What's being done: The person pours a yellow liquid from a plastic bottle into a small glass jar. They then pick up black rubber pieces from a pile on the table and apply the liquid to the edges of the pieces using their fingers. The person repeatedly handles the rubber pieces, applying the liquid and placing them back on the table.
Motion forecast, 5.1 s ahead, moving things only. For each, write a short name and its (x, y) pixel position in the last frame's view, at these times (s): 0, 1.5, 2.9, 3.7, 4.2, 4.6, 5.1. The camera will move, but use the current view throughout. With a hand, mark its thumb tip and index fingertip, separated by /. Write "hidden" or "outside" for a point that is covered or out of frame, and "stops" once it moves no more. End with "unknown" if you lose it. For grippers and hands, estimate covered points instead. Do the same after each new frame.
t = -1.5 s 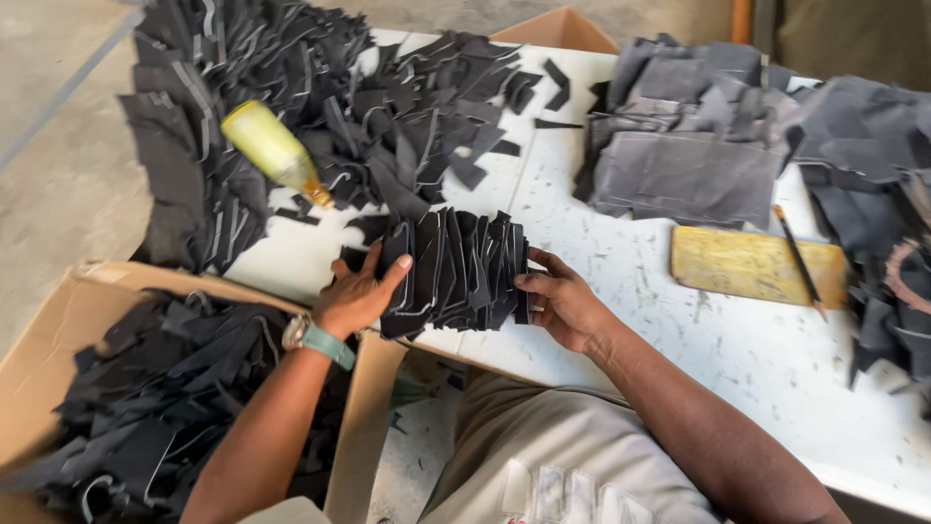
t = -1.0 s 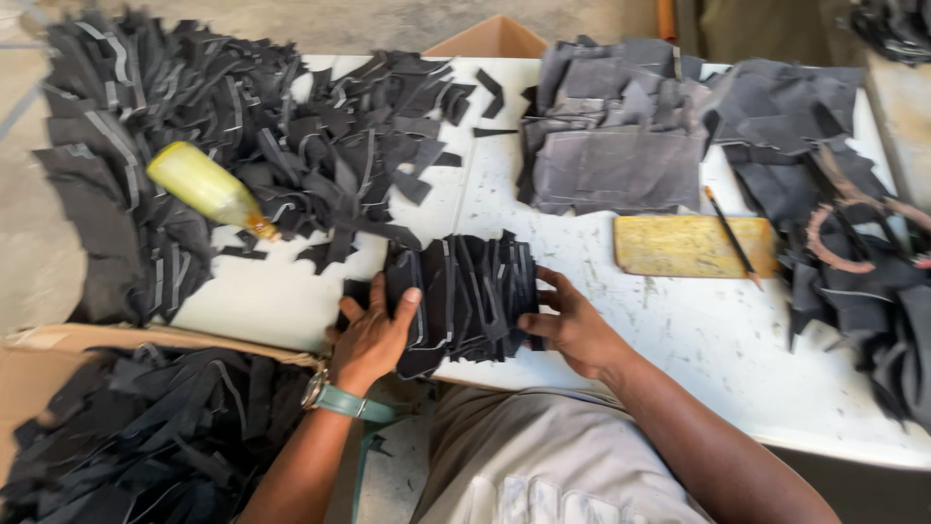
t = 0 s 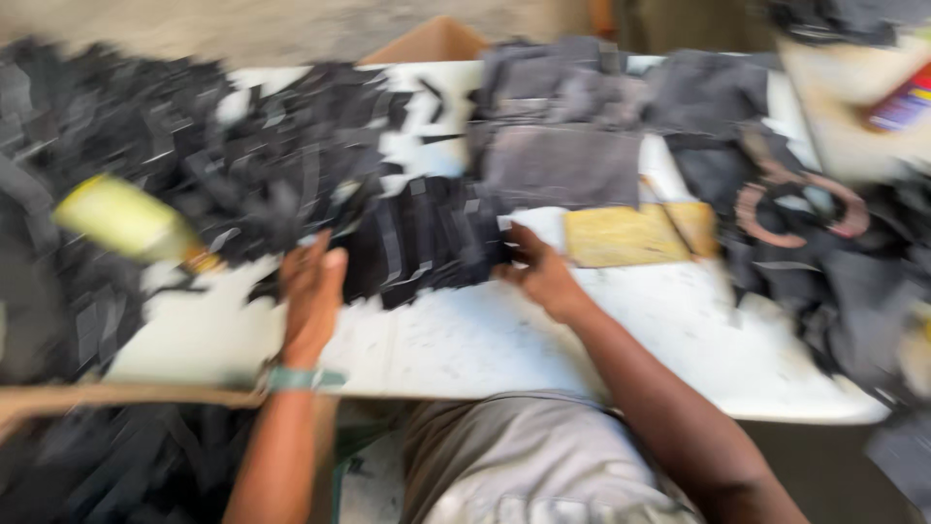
stack of black rubber pieces: (422, 237) (402, 255) stops
yellow glue bottle: (131, 223) (131, 223) (96, 239) (501, 259) (725, 254) (715, 253) (818, 247)
small glass jar: hidden (596, 372) (590, 317) stops
dark round jar lid: hidden (749, 298) (668, 327) (677, 330) (685, 333) stops
small bottle stopper: (215, 266) (215, 266) hidden hidden (588, 284) (583, 286) (546, 287)
left hand: (338, 256)/(326, 233) (606, 421)/(617, 362) (154, 222)/(69, 270) (526, 284)/(497, 195) (579, 276)/(584, 278) (567, 280)/(581, 307) (543, 294)/(545, 294)
right hand: (496, 269)/(505, 223) (730, 325)/(726, 276) (648, 350)/(669, 288) (638, 347)/(679, 218) (720, 262)/(711, 213) (736, 283)/(723, 225) (830, 282)/(839, 215)

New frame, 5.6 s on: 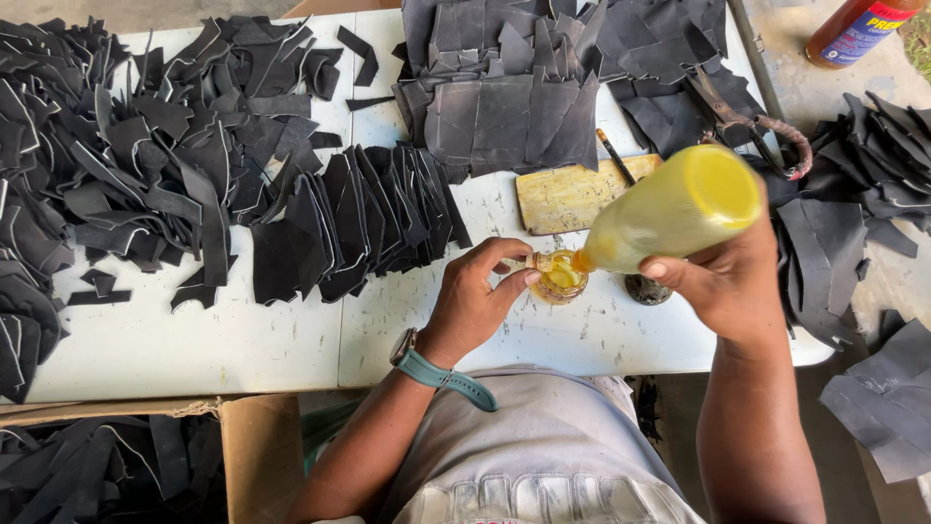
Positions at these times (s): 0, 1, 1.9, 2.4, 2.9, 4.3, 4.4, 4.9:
yellow glue bottle: (669, 213) (600, 241) (571, 232) (572, 218) (576, 215) (561, 213) stops
small bottle stopper: (532, 262) (504, 261) (527, 204) (522, 218) (523, 217) (517, 218) (518, 219) hidden
left hand: (538, 274)/(530, 249) (505, 277)/(493, 257) (527, 214)/(523, 203) (522, 232)/(513, 214) stops
right hand: (644, 270)/(692, 180) (578, 299)/(628, 175) (545, 305)/(593, 209) (548, 304)/(616, 209) (553, 301)/(609, 209) stops

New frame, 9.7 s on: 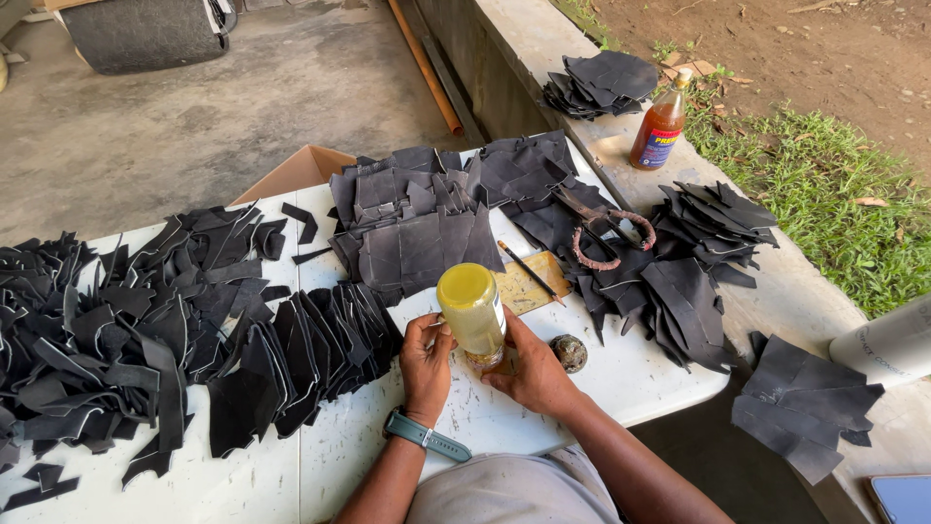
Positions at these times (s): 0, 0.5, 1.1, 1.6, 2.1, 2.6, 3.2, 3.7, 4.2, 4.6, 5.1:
right hand: (484, 383)/(499, 298) (484, 383)/(499, 299) (483, 383)/(497, 298) (484, 383)/(498, 299) (484, 383)/(496, 299) (483, 384)/(496, 299) (481, 382)/(498, 299) (480, 382)/(500, 300) (478, 387)/(506, 299) (474, 363)/(503, 271) (475, 366)/(487, 297)

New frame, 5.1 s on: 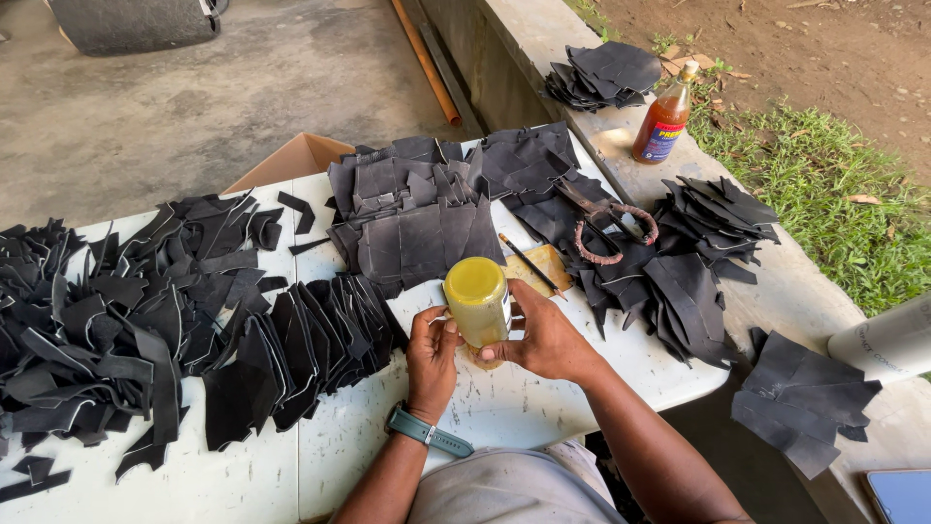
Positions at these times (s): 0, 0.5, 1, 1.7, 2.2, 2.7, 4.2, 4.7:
yellow glue bottle: (479, 303) (492, 297) (504, 301) (556, 268) (557, 271) (555, 272) (560, 252) (560, 249)
small bottle stopper: hidden hidden hidden (465, 306) (453, 307) (457, 311) (463, 321) (472, 328)
left hand: (452, 323)/(449, 310) (464, 326)/(457, 312) (462, 314)/(465, 305) (460, 318)/(463, 307) (452, 322)/(447, 309) (456, 328)/(450, 314) (461, 336)/(449, 323) (468, 345)/(455, 330)
right hand: (479, 359)/(491, 290) (485, 351)/(498, 280) (493, 354)/(511, 276) (533, 328)/(540, 271) (535, 330)/(543, 269) (533, 330)/(540, 271) (538, 303)/(560, 239) (540, 302)/(559, 235)

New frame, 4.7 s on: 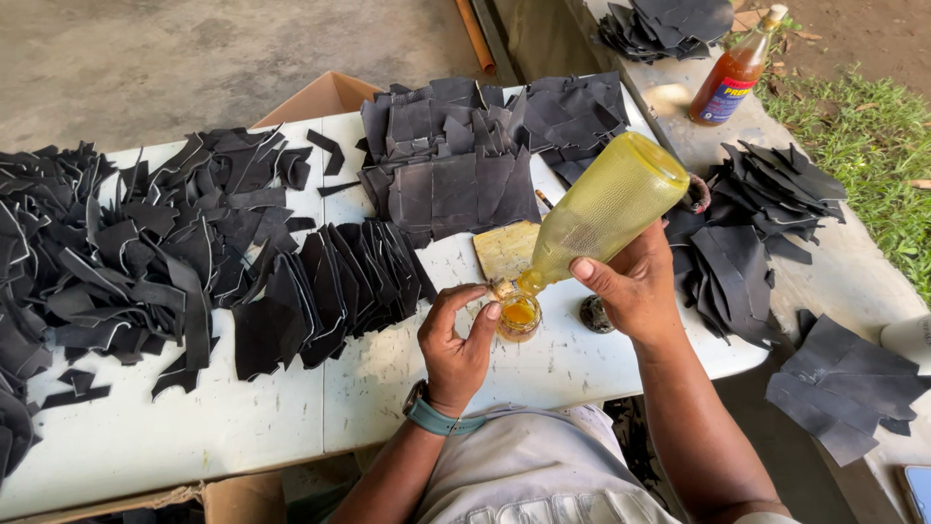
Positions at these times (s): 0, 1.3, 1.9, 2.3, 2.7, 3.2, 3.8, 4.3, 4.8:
right hand: (579, 265)/(605, 196) (580, 264)/(607, 192) (579, 252)/(593, 199) (583, 249)/(592, 200) (583, 250)/(592, 200) (576, 253)/(590, 200) (576, 251)/(590, 202) (581, 256)/(588, 211) (587, 265)/(585, 221)

